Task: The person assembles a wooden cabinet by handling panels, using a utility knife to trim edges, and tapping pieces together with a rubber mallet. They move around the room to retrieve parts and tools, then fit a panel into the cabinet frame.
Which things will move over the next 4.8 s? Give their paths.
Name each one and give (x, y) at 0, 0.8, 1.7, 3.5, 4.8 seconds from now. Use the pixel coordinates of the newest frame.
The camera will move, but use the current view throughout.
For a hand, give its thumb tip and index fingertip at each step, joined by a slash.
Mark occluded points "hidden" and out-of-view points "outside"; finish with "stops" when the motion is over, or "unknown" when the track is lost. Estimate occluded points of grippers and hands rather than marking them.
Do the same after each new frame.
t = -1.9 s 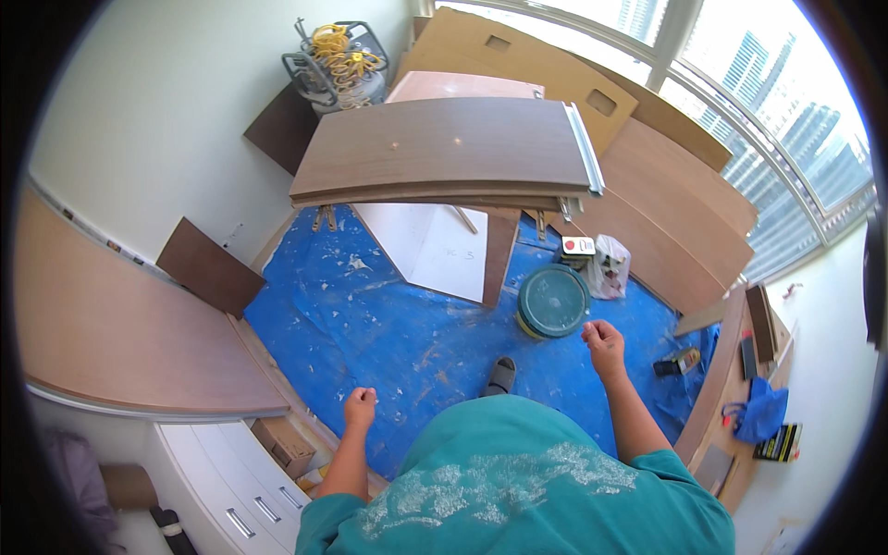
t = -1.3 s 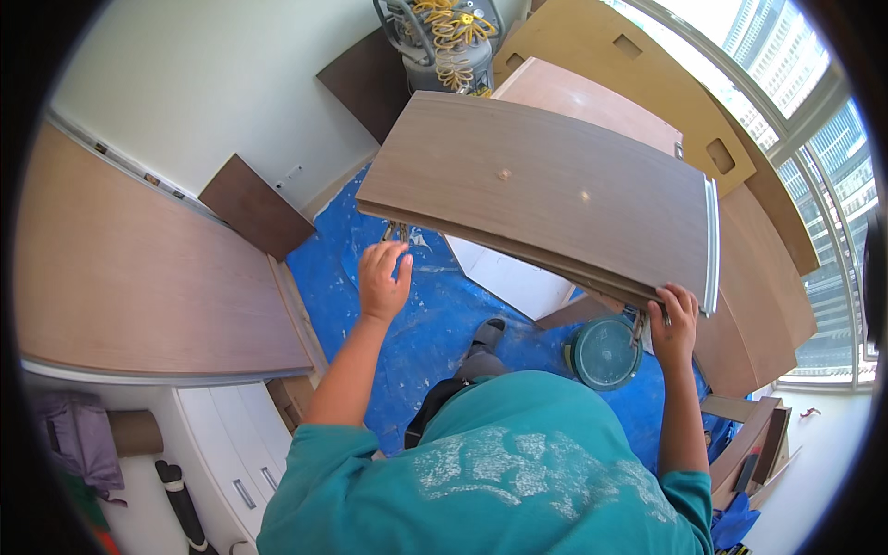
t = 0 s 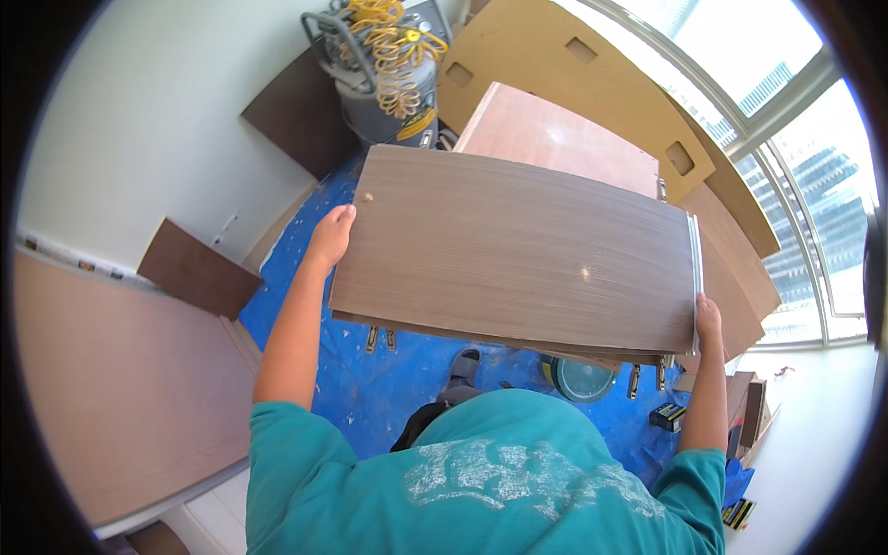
brown wood-grain cabinet door with metal edge strip: (516, 253) (538, 258) (664, 390) outside outside
left hand: (349, 210)/(347, 213) (358, 215)/(358, 199) (560, 167)/(568, 168) outside outside
right hand: (700, 292)/(697, 298) (695, 296)/(691, 301) (679, 529)/(665, 527) outside outside

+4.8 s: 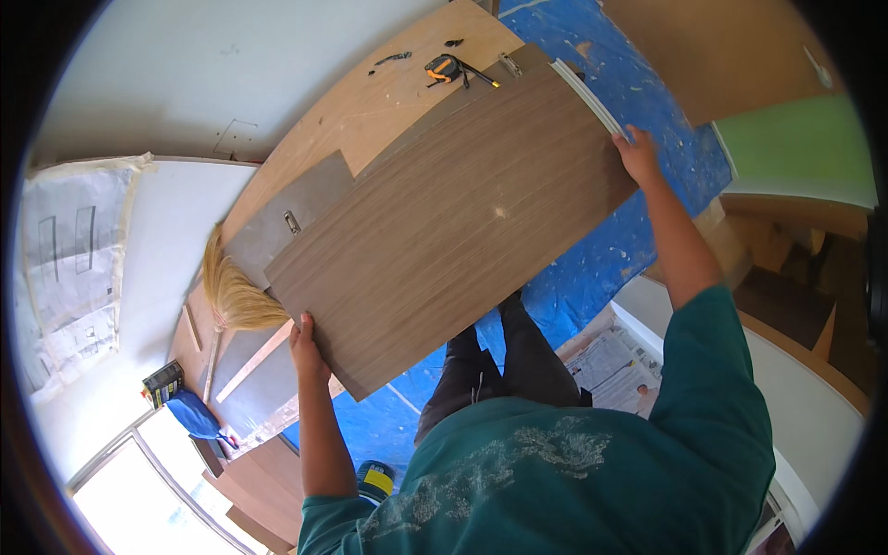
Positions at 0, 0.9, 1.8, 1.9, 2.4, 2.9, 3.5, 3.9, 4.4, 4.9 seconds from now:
brown wood-grain cabinet door with metal edge strip: (451, 222) (445, 236) (433, 247) (434, 248) (455, 230) (460, 231) (451, 236) (446, 238) (454, 226) (454, 226)
yellow and black utility knife: hidden hidden hidden hidden (547, 322) (592, 310) (569, 236) (393, 133) (367, 140) (361, 154)
left hand: (303, 314)/(313, 309) (319, 315)/(323, 310) (323, 321)/(322, 315) (324, 321)/(323, 315) (327, 313)/(333, 310) (332, 308)/(336, 316) (440, 367)/(430, 338) (437, 376)/(424, 347) (411, 383)/(386, 368) (389, 378)/(395, 376)
right hand: (618, 131)/(627, 127) (492, 266)/(497, 245) (496, 260)/(502, 235) (496, 267)/(501, 242) (562, 353)/(572, 325) (600, 331)/(609, 317) (586, 260)/(593, 239) (412, 142)/(420, 121) (385, 146)/(388, 120) (419, 231)/(411, 199)

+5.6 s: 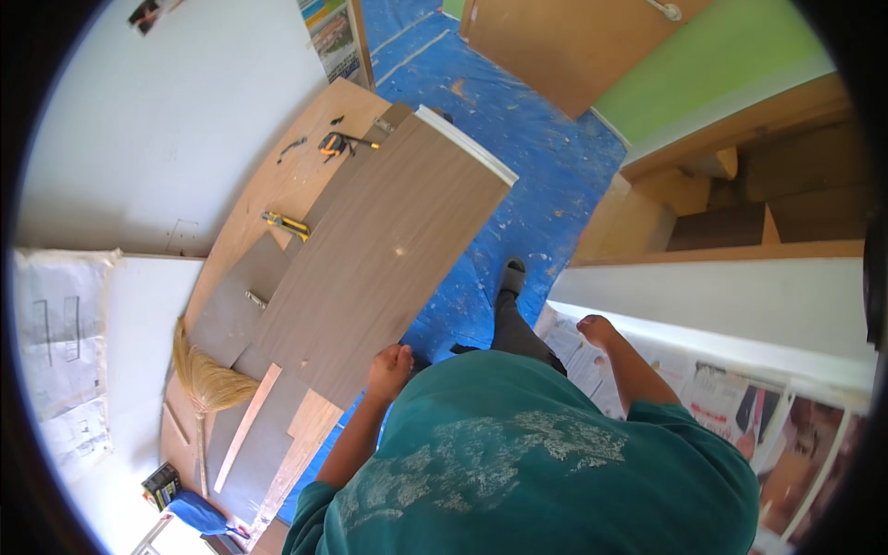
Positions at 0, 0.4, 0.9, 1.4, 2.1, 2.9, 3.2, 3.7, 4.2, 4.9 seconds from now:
left hand: (407, 348)/(407, 363) (522, 263)/(519, 259) (442, 107)/(438, 108) (549, 81)/(542, 94) (441, 36)/(450, 49) outside outside outside outside outside
right hand: (577, 325)/(580, 332) (586, 249)/(585, 251) (654, 196)/(656, 203) (644, 132)/(645, 136) outside/(507, 2) outside outside outside outside outside

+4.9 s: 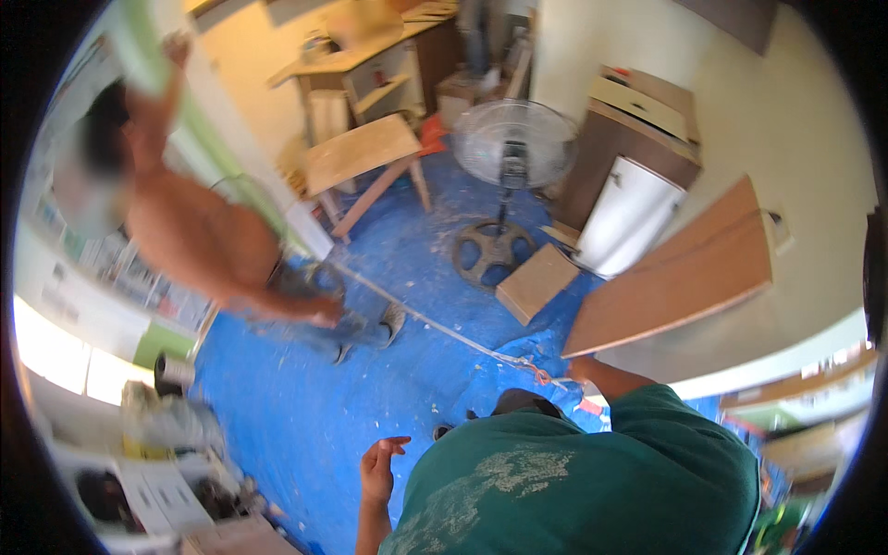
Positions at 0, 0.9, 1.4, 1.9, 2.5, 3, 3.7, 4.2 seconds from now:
left hand: (384, 441)/(404, 443) (407, 240)/(416, 250) (360, 159)/(374, 181) (234, 77)/(177, 179) (220, 179)/(148, 276) (239, 173)/(162, 264) (477, 255)/(475, 277) (371, 312)/(367, 317)
right hand: (562, 378)/(574, 378) (515, 351)/(522, 359) (463, 426)/(461, 428) (477, 426)/(475, 432) (455, 445)/(454, 452) (461, 447)/(461, 454) (449, 449)/(447, 456) (476, 453)/(478, 457)

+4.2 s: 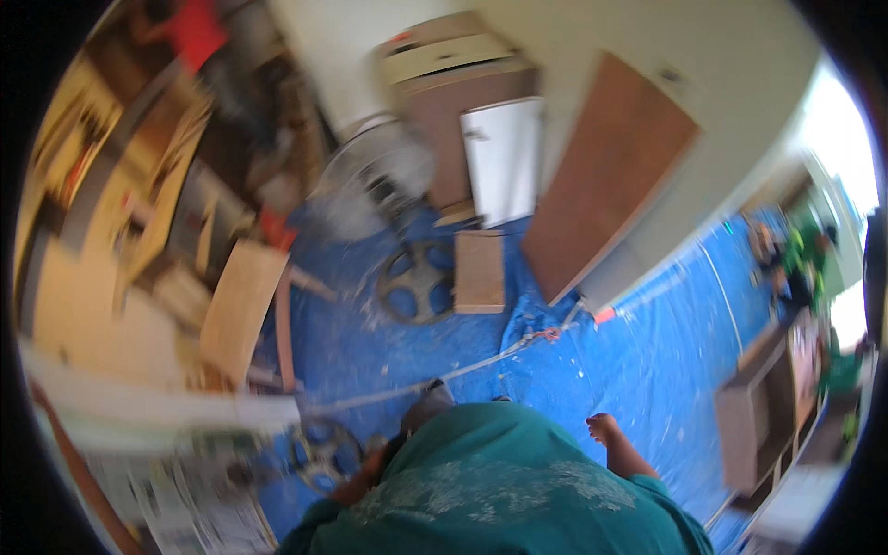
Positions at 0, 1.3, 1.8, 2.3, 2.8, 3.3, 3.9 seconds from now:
left hand: (402, 436)/(400, 441) (343, 438)/(357, 446) (290, 390)/(303, 399) (267, 373)/(281, 380) (281, 339)/(295, 339) (325, 305)/(331, 314) (275, 234)/(292, 235)
right hand: (584, 431)/(588, 431) (337, 313)/(345, 313) (264, 257)/(268, 259) (250, 228)/(247, 230) (226, 211)/(227, 213) (193, 187)/(199, 184) (159, 208)/(159, 205)

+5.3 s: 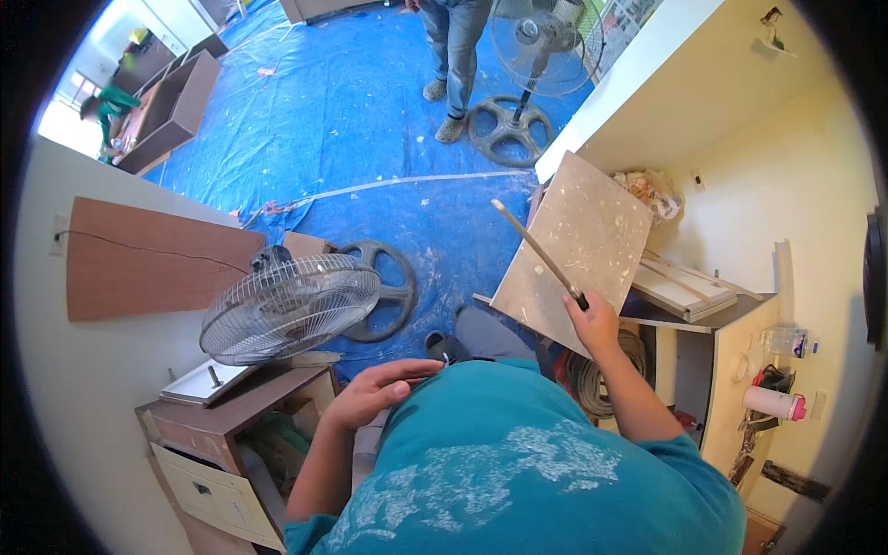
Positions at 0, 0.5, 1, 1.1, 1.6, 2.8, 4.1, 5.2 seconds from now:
metal file with black handle: (541, 255) (434, 133) (417, 80) (402, 71) (296, 46) (208, 41) (121, 141) (88, 212)
left hand: (417, 381)/(441, 369) (383, 146)/(396, 162) (386, 73)/(391, 79) (376, 60)/(381, 70) (328, 41)/(330, 46) (204, 64)/(205, 73) (127, 142)/(136, 148) (85, 209)/(91, 212)
right hand: (571, 305)/(582, 306) (471, 156)/(483, 156) (455, 94)/(461, 94) (443, 80)/(445, 79) (330, 35)/(332, 37) (222, 37)/(225, 38) (133, 104)/(142, 105) (103, 199)/(105, 199)

